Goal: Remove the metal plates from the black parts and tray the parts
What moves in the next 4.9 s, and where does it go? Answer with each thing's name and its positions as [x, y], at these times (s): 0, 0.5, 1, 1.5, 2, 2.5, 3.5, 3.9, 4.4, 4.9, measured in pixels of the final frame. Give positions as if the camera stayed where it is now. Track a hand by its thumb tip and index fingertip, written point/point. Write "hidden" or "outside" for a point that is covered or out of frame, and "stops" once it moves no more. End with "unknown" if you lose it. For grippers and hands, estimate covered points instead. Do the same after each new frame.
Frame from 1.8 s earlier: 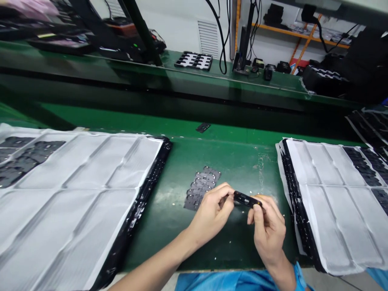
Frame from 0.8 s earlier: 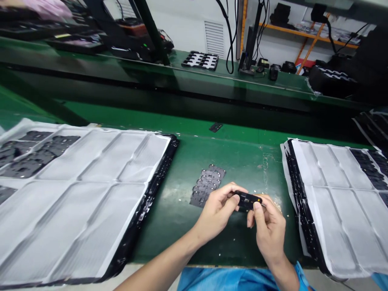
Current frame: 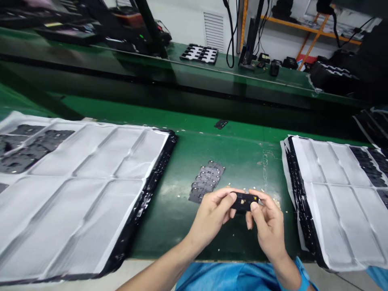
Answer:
black plastic part: [245, 202] [245, 205] [243, 207] [241, 208] [240, 209] [224, 207] [197, 202] stops
black plastic part: [221, 124] [221, 124] [221, 124] [221, 124] [221, 124] [221, 124] [242, 125] [265, 138] [306, 224] [265, 211]
left hand: [238, 193]/[244, 197] [241, 199]/[246, 203] [236, 203]/[244, 205] [238, 203]/[241, 205] [237, 208]/[234, 202] unknown
right hand: [252, 202]/[246, 197] [255, 201]/[247, 203] [254, 198]/[247, 206] [251, 201]/[243, 206] [246, 197]/[244, 207] [252, 212]/[238, 207] [257, 202]/[247, 201] [261, 203]/[259, 191] [262, 214]/[262, 202] [252, 213]/[254, 203]

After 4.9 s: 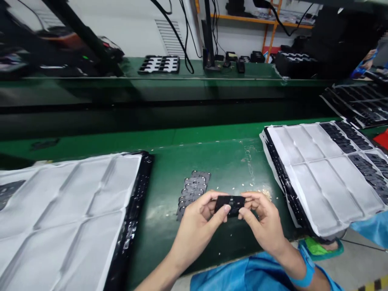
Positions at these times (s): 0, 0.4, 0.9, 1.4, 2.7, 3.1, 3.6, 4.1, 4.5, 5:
black plastic part: [230, 205] [221, 204] [227, 203] [230, 201] [230, 198] [227, 200] [228, 201] [231, 197] [231, 198] [241, 190]
left hand: [231, 205]/[230, 202] [231, 204]/[230, 212] [226, 206]/[228, 215] [228, 207]/[229, 218] [228, 199]/[230, 212] [221, 194]/[231, 205] [221, 195]/[231, 205] [226, 196]/[234, 205] [225, 192]/[233, 203] [232, 205]/[234, 205]
right hand: [240, 208]/[241, 198] [236, 203]/[236, 198] [233, 200]/[230, 199] [237, 196]/[229, 206] [242, 199]/[236, 199] [239, 201]/[238, 217] [238, 202]/[237, 220] [241, 198]/[239, 212] [241, 201]/[239, 217] [247, 192]/[244, 202]

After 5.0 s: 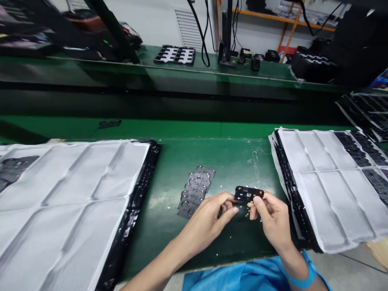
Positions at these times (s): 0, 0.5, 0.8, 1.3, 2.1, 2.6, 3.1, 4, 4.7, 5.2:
black plastic part: [249, 194] [246, 197] [244, 198] [243, 201] [246, 209] [240, 205] [242, 199] [237, 201] [235, 209] [228, 215]
left hand: [237, 207]/[238, 207] [237, 193]/[242, 199] [236, 194]/[242, 198] [234, 194]/[237, 204] [238, 204]/[239, 218] [241, 208]/[239, 209] [238, 206]/[237, 210] [231, 204]/[226, 216] [231, 215]/[220, 227] [219, 207]/[219, 218]
right hand: [254, 196]/[249, 206] [252, 200]/[246, 211] [250, 201]/[244, 212] [248, 205]/[243, 208] [256, 200]/[250, 211] [249, 200]/[241, 203] [248, 203]/[244, 195] [244, 202]/[239, 202] [243, 198]/[247, 216] [237, 207]/[236, 226]

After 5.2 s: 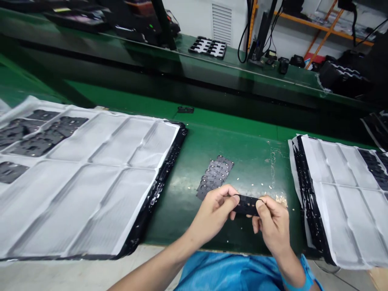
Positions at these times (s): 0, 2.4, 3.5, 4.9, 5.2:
stack of black plastic parts: [210, 184] [300, 199] outside outside outside
left hand: [241, 196]/[238, 206] [315, 206]/[295, 190] [384, 231]/outside outside [387, 239]/outside
right hand: [257, 200]/[252, 218] [303, 206]/[301, 204] [387, 248]/outside outside/[379, 236] outside/[378, 241]

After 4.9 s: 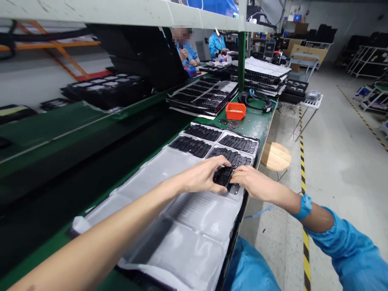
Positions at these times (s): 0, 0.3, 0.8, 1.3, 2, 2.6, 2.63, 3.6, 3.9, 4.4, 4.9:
stack of black plastic parts: [226, 177] [225, 179] [235, 185] [234, 185] [234, 185] [232, 186] [232, 186] [232, 186] [232, 187] [236, 184] [236, 184]
left hand: [226, 190]/[231, 170] [228, 195]/[233, 172] [234, 200]/[241, 178] [230, 204]/[239, 179] [226, 202]/[241, 175] [221, 169]/[226, 174] [222, 170]/[226, 175] [196, 182]/[196, 189] [151, 236]/[162, 241] outside outside
right hand: [242, 185]/[231, 191] [245, 190]/[232, 196] [254, 179]/[242, 184] [252, 178]/[241, 184] [254, 180]/[238, 183] [247, 180]/[231, 183] [247, 180]/[230, 184] [244, 184]/[227, 187] [250, 183]/[232, 186] unknown

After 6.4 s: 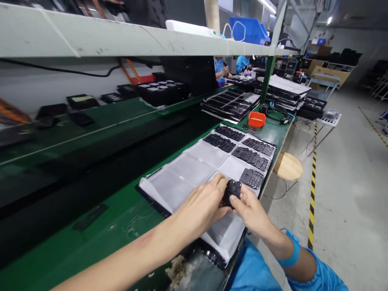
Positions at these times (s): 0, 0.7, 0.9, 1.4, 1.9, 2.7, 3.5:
stack of black plastic parts: [232, 193] [240, 180] [242, 177] [242, 171] [242, 172] [238, 174] [238, 174]
black plastic part: [90, 217] [90, 217] [90, 217] hidden hidden hidden [144, 166]
left hand: [223, 208]/[228, 191] [232, 193]/[240, 180] [234, 187]/[244, 176] [236, 179]/[245, 169] [235, 183]/[244, 170] [144, 178]/[138, 182] [142, 173]/[139, 176]
right hand: [226, 196]/[227, 190] [241, 182]/[239, 183] [243, 180]/[241, 181] [263, 173]/[259, 169] [255, 182]/[243, 178] [252, 181]/[246, 181] [246, 183]/[240, 185]

